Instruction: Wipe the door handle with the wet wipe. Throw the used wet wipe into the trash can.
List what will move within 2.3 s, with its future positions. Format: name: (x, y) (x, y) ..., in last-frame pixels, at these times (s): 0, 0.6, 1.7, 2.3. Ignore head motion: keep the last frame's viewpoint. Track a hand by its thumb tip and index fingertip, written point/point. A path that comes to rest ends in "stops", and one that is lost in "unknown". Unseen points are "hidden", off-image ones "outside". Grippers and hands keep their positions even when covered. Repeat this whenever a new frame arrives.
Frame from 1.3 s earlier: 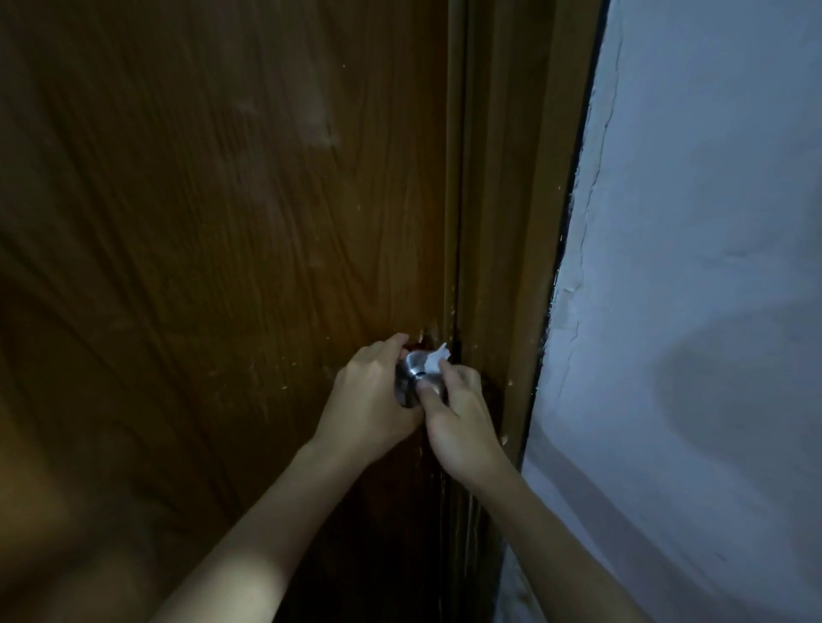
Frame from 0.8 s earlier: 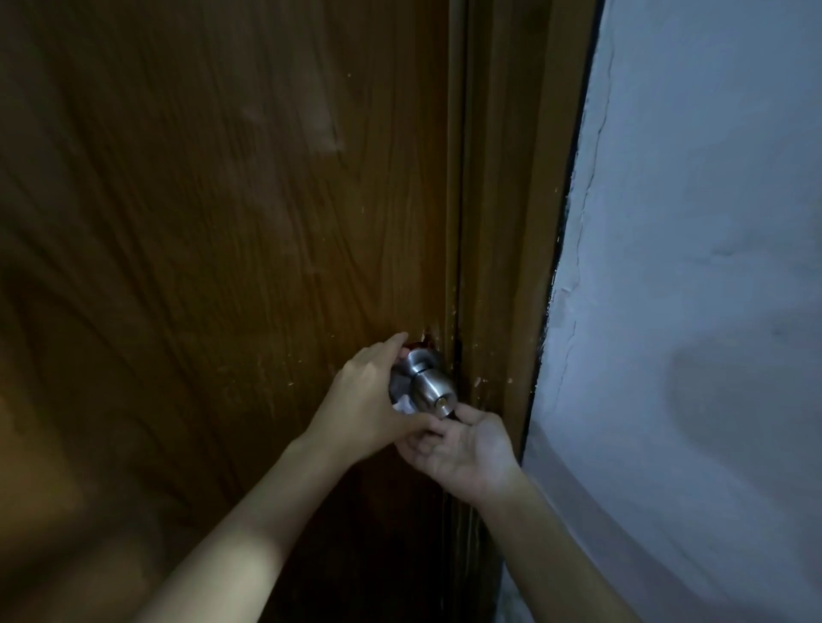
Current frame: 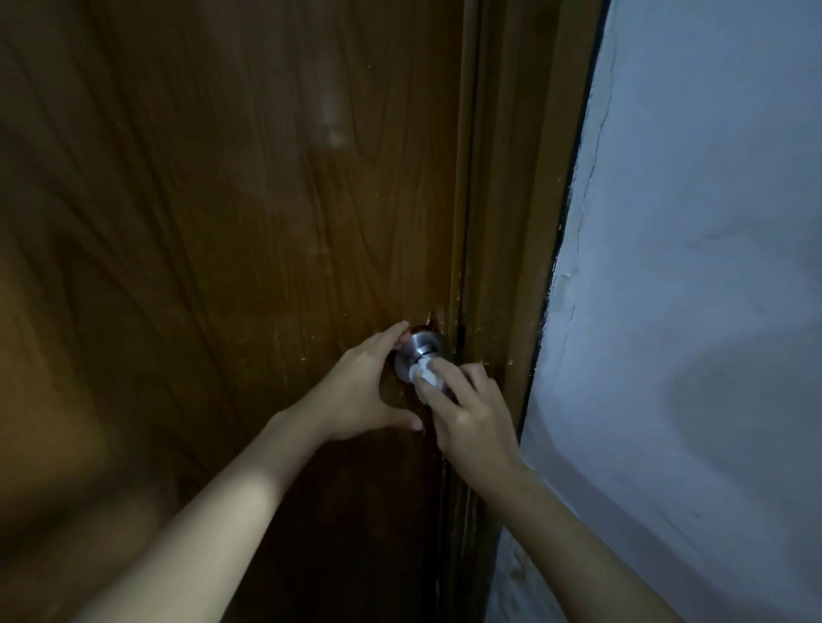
white wet wipe: (425, 374) (528, 462) hidden outside
left hand: (426, 426)/(410, 316) (506, 483)/(490, 401) unknown
right hand: (433, 397)/(419, 371) (547, 463)/(526, 445) unknown

